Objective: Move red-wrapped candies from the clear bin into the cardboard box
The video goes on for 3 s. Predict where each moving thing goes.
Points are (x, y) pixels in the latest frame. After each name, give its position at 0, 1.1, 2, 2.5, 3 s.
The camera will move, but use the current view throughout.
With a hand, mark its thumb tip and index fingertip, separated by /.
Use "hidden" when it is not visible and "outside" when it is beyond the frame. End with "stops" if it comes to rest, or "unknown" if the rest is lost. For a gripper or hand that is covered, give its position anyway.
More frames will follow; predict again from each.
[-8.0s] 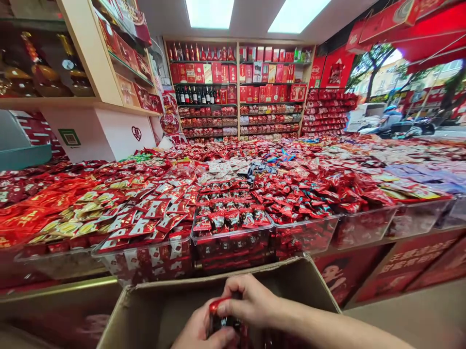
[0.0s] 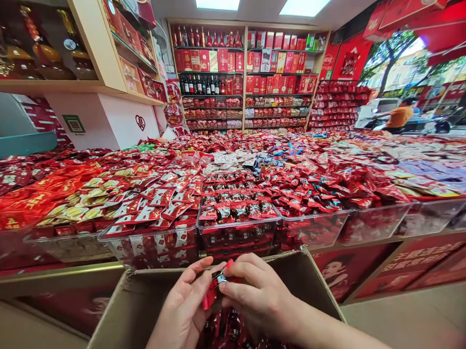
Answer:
red and black wrapped candy: (218, 282) (248, 180) hidden hidden hidden
left hand: (210, 270)/(213, 260) (201, 269)/(199, 255) unknown
right hand: (230, 304)/(220, 286) (250, 179)/(247, 182) unknown

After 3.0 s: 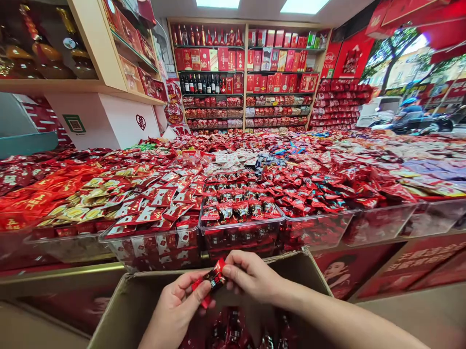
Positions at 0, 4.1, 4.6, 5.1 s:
right hand: (220, 269)/(225, 279) (204, 201)/(206, 193) outside (230, 342)/(231, 321)

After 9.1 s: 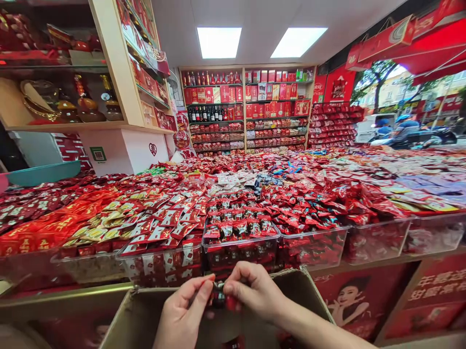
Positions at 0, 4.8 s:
right hand: (222, 292)/(230, 295) (221, 335)/(228, 337)

